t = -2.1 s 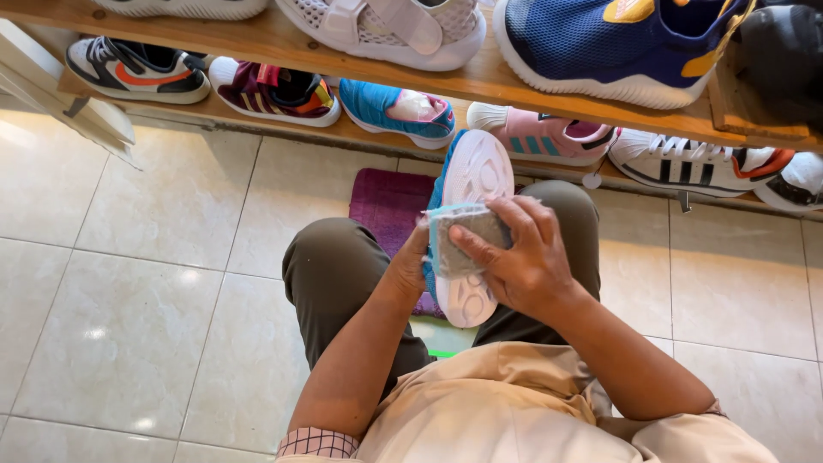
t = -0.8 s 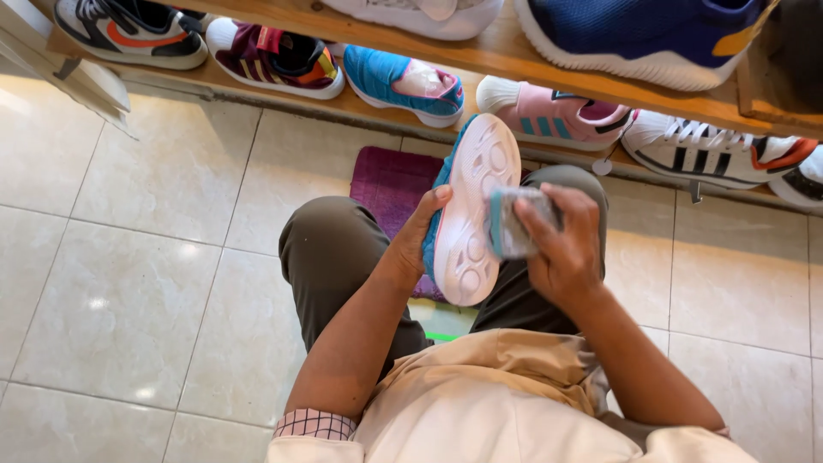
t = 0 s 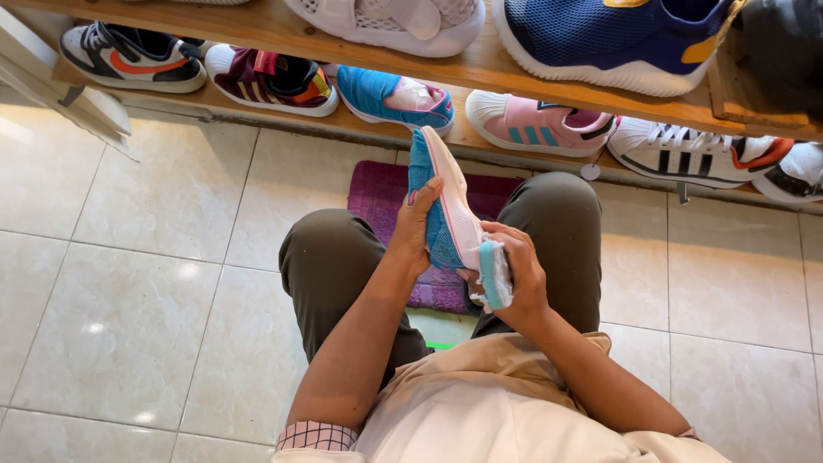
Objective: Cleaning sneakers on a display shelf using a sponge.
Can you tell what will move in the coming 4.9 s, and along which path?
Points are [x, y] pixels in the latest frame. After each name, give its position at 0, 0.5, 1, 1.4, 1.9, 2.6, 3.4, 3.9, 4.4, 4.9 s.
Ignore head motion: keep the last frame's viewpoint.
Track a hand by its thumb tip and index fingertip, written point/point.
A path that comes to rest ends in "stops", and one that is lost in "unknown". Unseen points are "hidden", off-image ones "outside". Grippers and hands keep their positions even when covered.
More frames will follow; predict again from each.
teal and grey sponge: [494, 274] [565, 223] [502, 239] [518, 180] [492, 150] hidden hidden [477, 153] [643, 68] [486, 246]
turquoise slip-on sneaker with pink trim: [446, 206] [459, 187] [450, 157] [462, 126] [458, 113] hidden hidden hidden hidden hidden
navy mesh sneaker with yellow tabs: [611, 41] [611, 41] [611, 41] [611, 41] [611, 41] [611, 41] [611, 41] [611, 41] [596, 33] [494, 137]
left hand: [437, 182]/[448, 179] [408, 170]/[451, 166] [410, 162]/[429, 163] [428, 132]/[438, 138] [451, 136]/[418, 108] [458, 123]/[421, 105] [470, 133]/[444, 104] [469, 146]/[441, 116] [500, 178]/[501, 160] [450, 170]/[505, 182]
right hand: [463, 272]/[490, 238] [525, 242]/[521, 213] [496, 250]/[505, 200] [506, 192]/[531, 149] [491, 149]/[514, 124] [446, 85]/[449, 61] [444, 107]/[443, 81] [488, 169]/[480, 129] [628, 92]/[677, 46] [487, 244]/[523, 213]

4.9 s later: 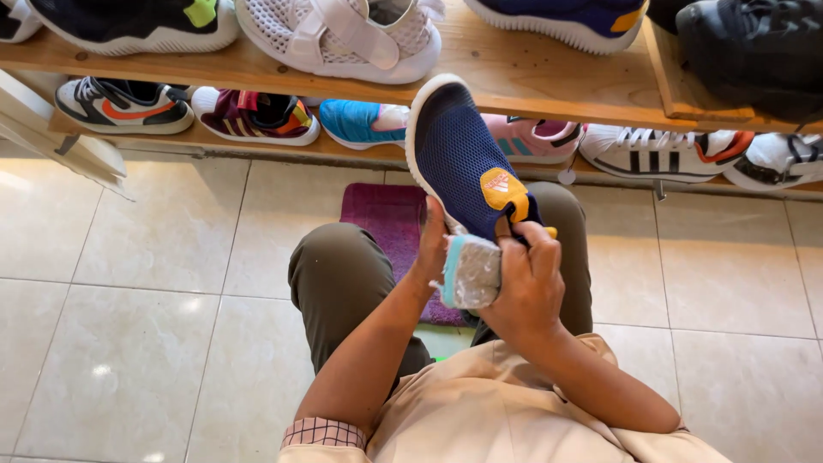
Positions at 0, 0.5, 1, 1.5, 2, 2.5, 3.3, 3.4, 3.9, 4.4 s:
teal and grey sponge: [471, 271] [551, 265] [493, 271] [576, 190] [516, 236] [558, 180] [459, 224] [452, 258] [553, 214] [542, 234]
navy mesh sneaker with yellow tabs: [471, 165] [448, 194] [474, 217] [489, 255] [487, 269] [494, 265] [457, 196] [450, 197] [481, 222] [491, 238]
left hand: [432, 198]/[487, 205] [398, 187]/[472, 216] [428, 195]/[481, 221] [457, 221]/[489, 241] [475, 239]/[493, 239] [482, 244]/[496, 241] [434, 206]/[450, 205] [422, 196]/[442, 206] [445, 210]/[491, 231] [457, 216]/[504, 245]
right hand: [471, 269]/[502, 237] [538, 280]/[554, 228] [483, 281]/[473, 281] [569, 208]/[560, 176] [523, 255]/[500, 239] [569, 199]/[545, 176] [472, 249]/[456, 221] [462, 283]/[445, 259] [536, 243]/[546, 224] [554, 234]/[548, 219]

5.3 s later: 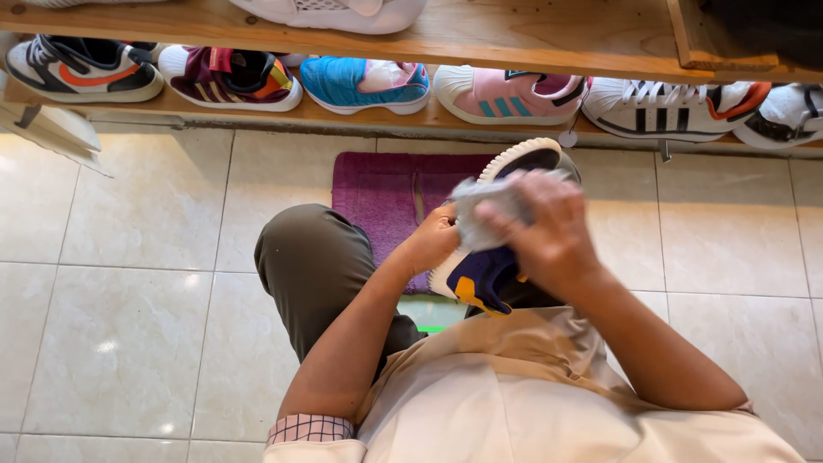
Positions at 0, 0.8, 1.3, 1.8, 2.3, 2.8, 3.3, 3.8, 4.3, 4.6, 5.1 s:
teal and grey sponge: [485, 212] [586, 141] [612, 162] [599, 171] [483, 210] [491, 163] [468, 188] [494, 189] [480, 253] [516, 211] [464, 247]
navy mesh sneaker with yellow tabs: [489, 251] [507, 222] [514, 203] [514, 220] [461, 219] [460, 221] [432, 202] [415, 192] [407, 191] [416, 201] [452, 220]
left hand: [484, 228]/[490, 213] [497, 221]/[503, 205] [475, 202]/[508, 213] [485, 225]/[486, 189] [477, 249]/[479, 197] [471, 257]/[477, 197] [450, 234]/[450, 180] [422, 225]/[437, 162] [405, 213]/[421, 151] [401, 218]/[434, 162] [435, 253]/[463, 198]
right hand: [523, 208]/[496, 192] [602, 170]/[590, 129] [592, 189]/[608, 158] [534, 197]/[590, 157] [500, 227]/[510, 172] [511, 191]/[483, 156] [489, 201]/[461, 170] [516, 210]/[491, 180] [513, 246]/[486, 220] [530, 222]/[521, 189] [488, 224]/[463, 214]

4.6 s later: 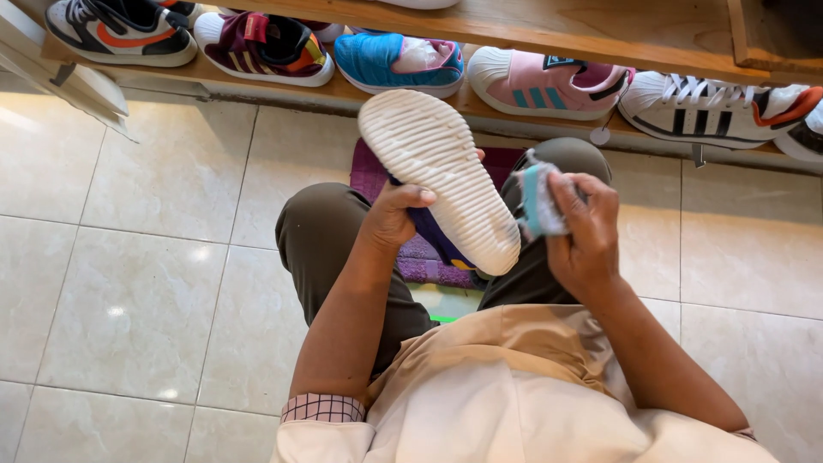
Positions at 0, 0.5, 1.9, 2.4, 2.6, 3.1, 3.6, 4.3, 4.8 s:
teal and grey sponge: [540, 201] [485, 234] [502, 190] [521, 197] [515, 198] [472, 271] [564, 127] [550, 149] [502, 173]
navy mesh sneaker with yellow tabs: [438, 183] [472, 206] [456, 191] [470, 171] [458, 175] [463, 180] [472, 198] [494, 193] [489, 213]
left hand: [422, 199]/[460, 145] [453, 238]/[485, 185] [456, 182]/[461, 147] [451, 164]/[485, 176] [442, 161]/[475, 167] [453, 167]/[483, 182] [467, 185]/[490, 216] [454, 163]/[495, 166] [450, 162]/[509, 169]
right hand: [553, 213]/[549, 178] [511, 212]/[487, 199] [468, 230]/[494, 165] [513, 214]/[505, 182] [539, 200]/[550, 156] [486, 252]/[467, 254] [568, 173]/[551, 135] [550, 181]/[559, 135] [534, 183]/[515, 149]

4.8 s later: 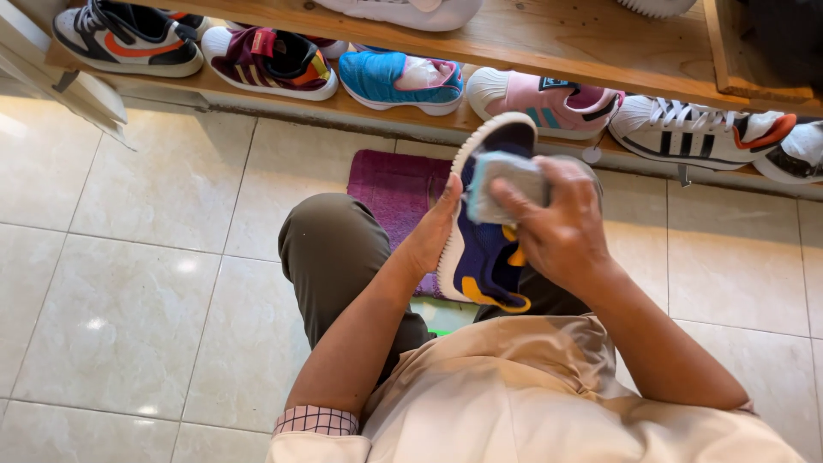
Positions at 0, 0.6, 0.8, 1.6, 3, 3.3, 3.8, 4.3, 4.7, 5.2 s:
teal and grey sponge: [503, 186] [559, 122] [504, 169] [495, 265] [618, 78] outside [747, 46] outside outside [799, 267]
navy mesh sneaker with yellow tabs: [489, 225] [496, 229] [491, 241] [451, 182] [482, 204] [496, 178] [619, 80] [608, 6] [592, 2] [616, 28]
navy mesh sneaker with yellow tabs: [658, 6] [658, 6] [658, 6] [658, 6] [658, 6] outside outside outside [810, 161] [740, 179]
left hand: [452, 175]/[507, 184] [485, 202]/[502, 189] [487, 206]/[497, 187] [400, 158]/[448, 158] [439, 177]/[481, 184] [426, 176]/[460, 161] [513, 119]/[512, 88] [525, 44]/[520, 39] [513, 54]/[507, 66] [536, 69]/[548, 88]
right hand: [532, 197]/[516, 164] [562, 166]/[541, 124] [524, 194]/[497, 163] [498, 267]/[486, 261] [632, 109]/[649, 46] outside [727, 52]/[781, 45] [820, 223]/outside [783, 244]/outside [740, 235]/[791, 246]

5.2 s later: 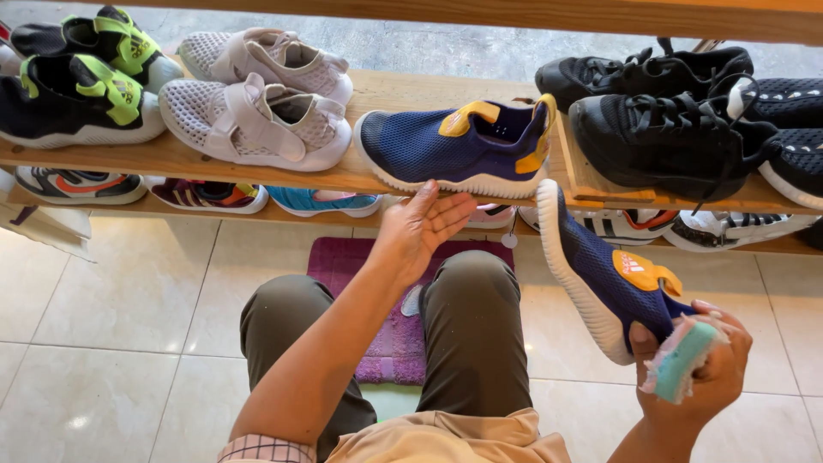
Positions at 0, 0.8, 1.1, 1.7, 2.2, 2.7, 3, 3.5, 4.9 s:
teal and grey sponge: [683, 359] [537, 428] [452, 361] [484, 299] [486, 311] [495, 281] [474, 298] [437, 318] [474, 312]
navy mesh sneaker with yellow tabs: [612, 277] [414, 262] [399, 286] [423, 309] [432, 328] [432, 334] [431, 342] [441, 325] [402, 293]
left hand: [430, 182]/[448, 192] [383, 263]/[441, 272] [382, 293]/[435, 315] [402, 303]/[442, 328] [412, 302]/[446, 324] [420, 308]/[446, 329] [425, 311]/[448, 328] [437, 326]/[437, 286] [376, 285]/[424, 296]
right hand: [627, 328]/[676, 335] [453, 399]/[457, 368] [425, 383]/[453, 321] [483, 307]/[472, 275] [491, 311]/[478, 292] [507, 283]/[482, 268] [491, 289]/[464, 276] [462, 317]/[426, 293] [469, 333]/[468, 307]

